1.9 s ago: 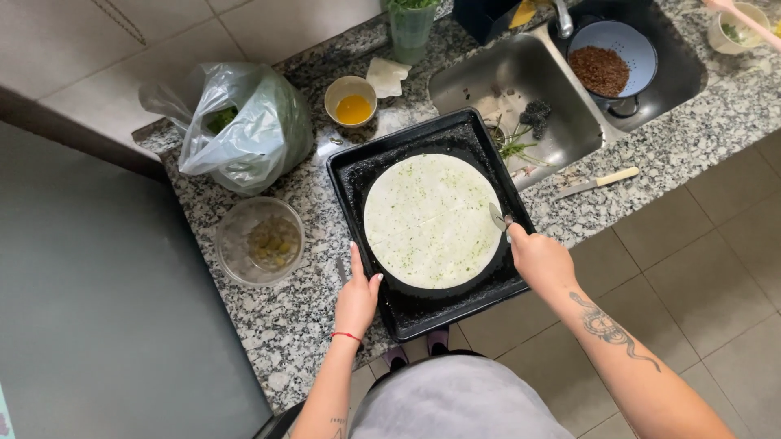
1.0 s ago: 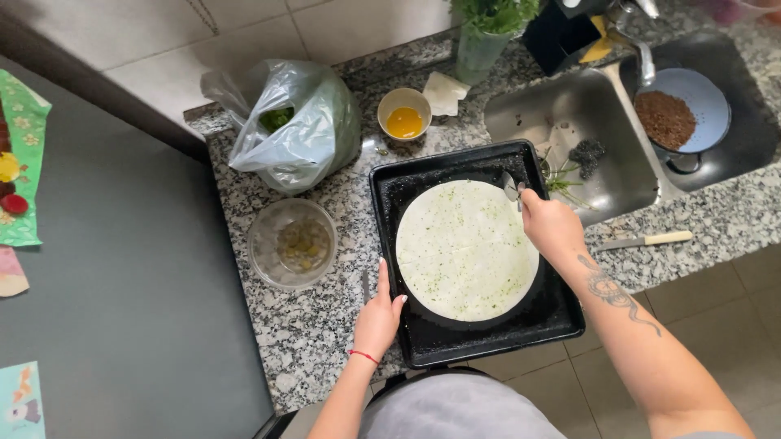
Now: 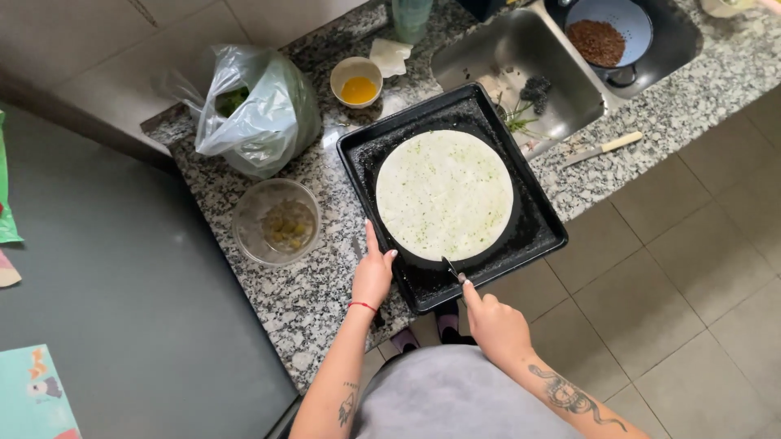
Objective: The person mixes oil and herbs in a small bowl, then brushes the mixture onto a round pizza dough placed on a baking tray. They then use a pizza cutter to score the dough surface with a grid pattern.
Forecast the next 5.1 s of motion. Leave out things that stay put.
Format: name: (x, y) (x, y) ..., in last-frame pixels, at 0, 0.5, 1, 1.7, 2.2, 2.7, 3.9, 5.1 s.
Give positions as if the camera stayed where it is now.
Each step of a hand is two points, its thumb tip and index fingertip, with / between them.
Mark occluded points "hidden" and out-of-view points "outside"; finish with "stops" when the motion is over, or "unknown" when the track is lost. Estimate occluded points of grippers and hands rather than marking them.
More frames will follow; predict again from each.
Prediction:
metal pizza cutter: (455, 272) (445, 262) (432, 242) (453, 253) (452, 269) (451, 266) (431, 241) (400, 188)
right hand: (477, 308)/(468, 285) (465, 298)/(457, 279) (452, 278)/(445, 259) (469, 285)/(466, 265) (476, 307)/(464, 282) (467, 300)/(461, 277) (449, 277)/(442, 258) (420, 214)/(414, 199)

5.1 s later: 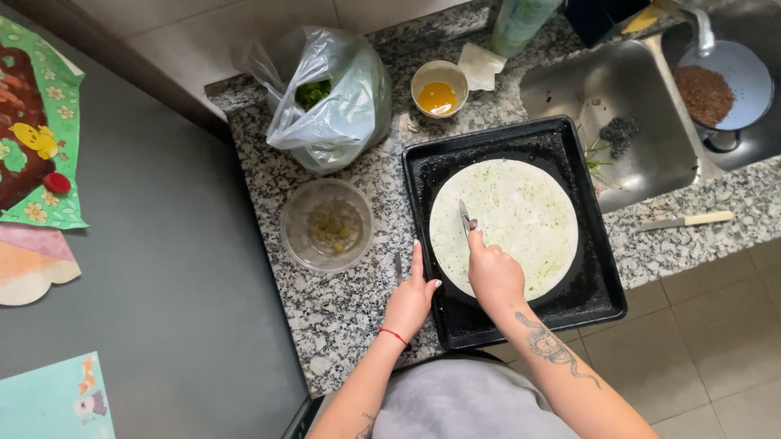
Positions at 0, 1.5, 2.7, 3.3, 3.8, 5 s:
metal pizza cutter: (467, 219) (471, 302) (455, 255) (443, 225) (486, 170) (376, 293)
left hand: (438, 282)/(417, 243) (440, 290)/(418, 249) (437, 286)/(415, 245) (434, 284)/(413, 243) (438, 291)/(413, 251) (377, 331)/(366, 312)
right hand: (482, 254)/(479, 235) (485, 346)/(483, 325) (467, 296)/(466, 275) (455, 262)/(451, 241) (493, 203)/(495, 188) (572, 354)/(564, 342)

